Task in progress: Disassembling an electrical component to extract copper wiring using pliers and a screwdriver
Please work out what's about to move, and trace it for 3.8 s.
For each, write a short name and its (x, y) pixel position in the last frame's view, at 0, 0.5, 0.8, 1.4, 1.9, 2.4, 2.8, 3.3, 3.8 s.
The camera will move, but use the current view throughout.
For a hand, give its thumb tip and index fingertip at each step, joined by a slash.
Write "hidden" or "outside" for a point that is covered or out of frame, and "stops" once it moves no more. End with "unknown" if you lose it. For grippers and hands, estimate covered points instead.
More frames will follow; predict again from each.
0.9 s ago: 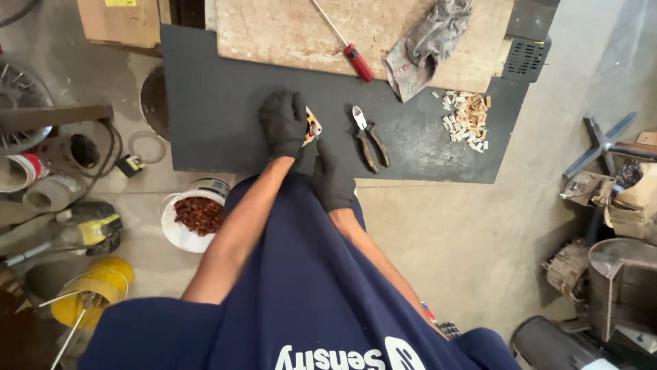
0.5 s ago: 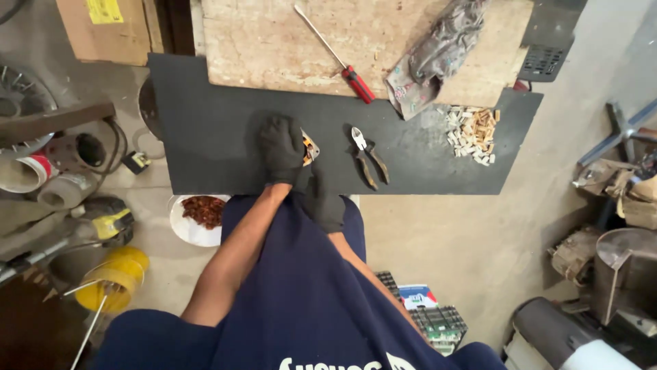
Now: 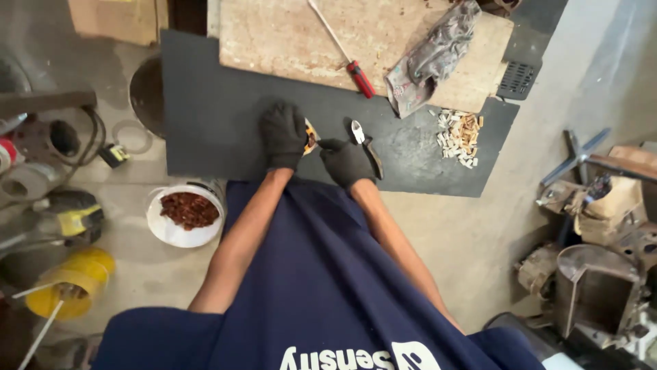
small thin dark screwdriver: (320, 143) (322, 148) (322, 139) (316, 125) (315, 126) (319, 131) (316, 126) (320, 128) (317, 142)
left hand: (303, 111)/(294, 120) (300, 109)/(292, 117) (300, 109)/(292, 117) (302, 111)/(291, 120) (300, 110)/(291, 118) (301, 113)/(290, 118) (301, 109)/(291, 118) (306, 125)/(293, 118) (301, 108)/(295, 108)
right hand: (322, 153)/(322, 146) (324, 157)/(322, 152) (324, 143)/(324, 140) (324, 120)/(335, 118) (325, 117)/(334, 114) (332, 118)/(342, 125) (325, 118)/(332, 118) (325, 128)/(333, 128) (321, 145)/(323, 154)

